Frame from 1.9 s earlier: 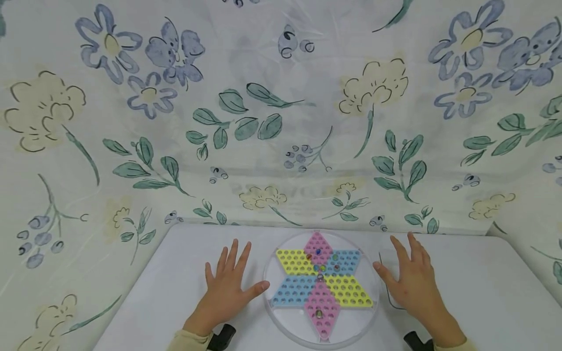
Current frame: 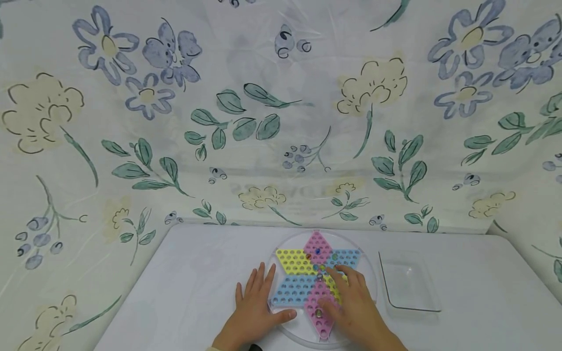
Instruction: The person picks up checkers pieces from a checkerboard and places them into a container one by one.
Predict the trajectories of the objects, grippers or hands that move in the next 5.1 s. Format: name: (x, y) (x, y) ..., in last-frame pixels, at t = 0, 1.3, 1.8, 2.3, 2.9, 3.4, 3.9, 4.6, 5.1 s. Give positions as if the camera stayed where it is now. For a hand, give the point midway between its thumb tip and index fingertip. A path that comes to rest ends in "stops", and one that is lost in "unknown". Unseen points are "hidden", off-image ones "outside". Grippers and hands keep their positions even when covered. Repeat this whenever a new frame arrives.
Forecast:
green glass marble: (319, 314) (319, 312) (318, 312) (320, 306) (329, 293) (342, 283) (353, 275) (368, 267) (378, 263)
right hand: (308, 281) (302, 314) (302, 313) (303, 308) (313, 293) (324, 283) (337, 274) (351, 266) (362, 263)

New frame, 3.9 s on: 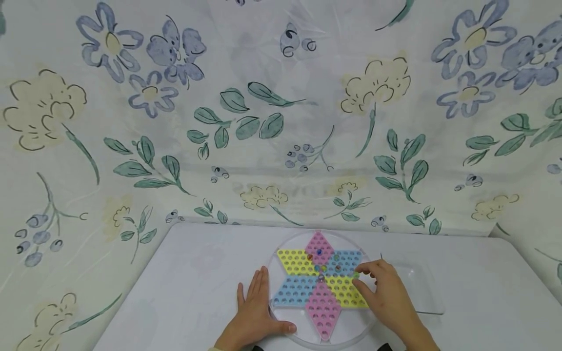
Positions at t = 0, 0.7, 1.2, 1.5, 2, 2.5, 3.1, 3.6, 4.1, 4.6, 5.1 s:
green glass marble: (356, 276) (370, 267) (380, 264) (384, 263) (389, 265) (389, 267) hidden hidden hidden (409, 270) (409, 270)
right hand: (339, 275) (353, 267) (364, 264) (368, 263) (374, 264) (373, 267) (375, 266) (370, 261) (356, 261) (341, 263) (325, 265)

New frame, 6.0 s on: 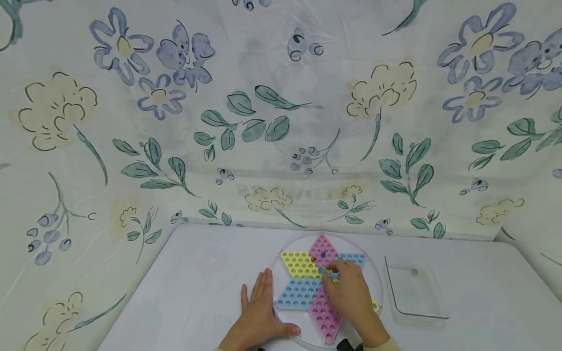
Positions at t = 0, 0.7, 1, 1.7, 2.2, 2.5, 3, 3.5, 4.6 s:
clear greenish glass marble: hidden (326, 278) (325, 278) (326, 278) (328, 277) (331, 277) (338, 276) (344, 274) (371, 274)
right hand: (309, 271) (308, 276) (309, 277) (309, 278) (310, 278) (313, 276) (321, 275) (329, 273) (353, 272)

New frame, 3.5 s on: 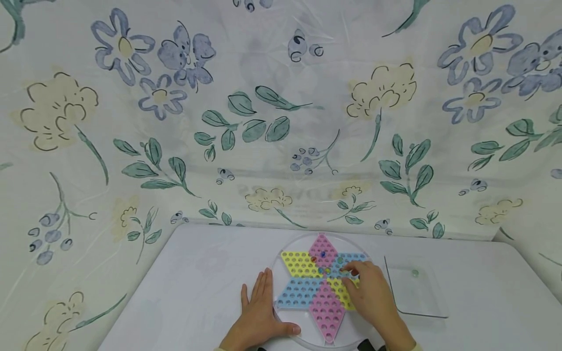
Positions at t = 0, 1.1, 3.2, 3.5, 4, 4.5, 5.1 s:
clear greenish glass marble: (344, 274) (371, 274) (394, 273) (400, 277) (411, 285) (422, 294) (422, 294)
right hand: (328, 273) (353, 272) (377, 270) (377, 270) (376, 267) (364, 265) (348, 262)

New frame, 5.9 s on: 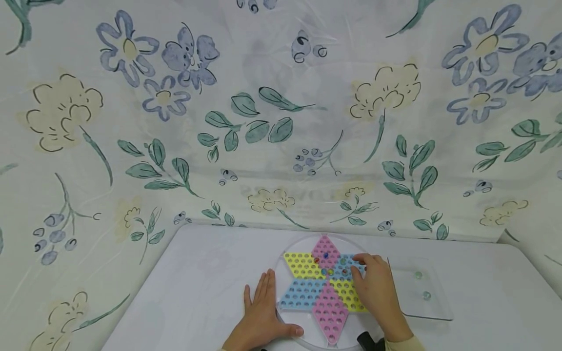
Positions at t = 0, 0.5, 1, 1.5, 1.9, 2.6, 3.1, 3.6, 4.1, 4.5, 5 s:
red-brown glass marble: (344, 271) (344, 271) (344, 271) (345, 270) (345, 271) (344, 271) (344, 269) (348, 268) (352, 270) (356, 272) (368, 273)
right hand: (338, 261) (331, 263) (329, 266) (328, 269) (329, 270) (329, 270) (329, 268) (332, 269) (336, 269) (340, 271) (350, 273)

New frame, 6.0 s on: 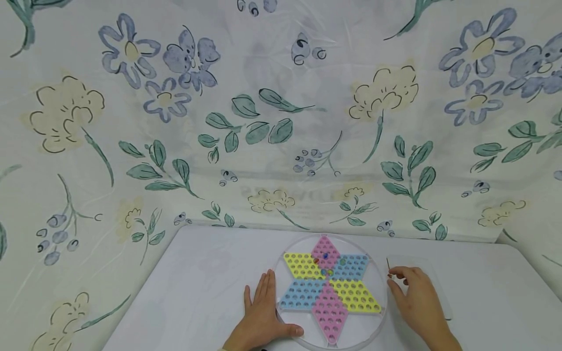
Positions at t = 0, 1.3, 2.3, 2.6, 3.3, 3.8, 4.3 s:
red-brown glass marble: (390, 276) hidden hidden hidden hidden (395, 288) (395, 288)
right hand: (373, 275) (381, 278) (368, 271) (360, 270) (341, 266) (332, 263) (325, 262)

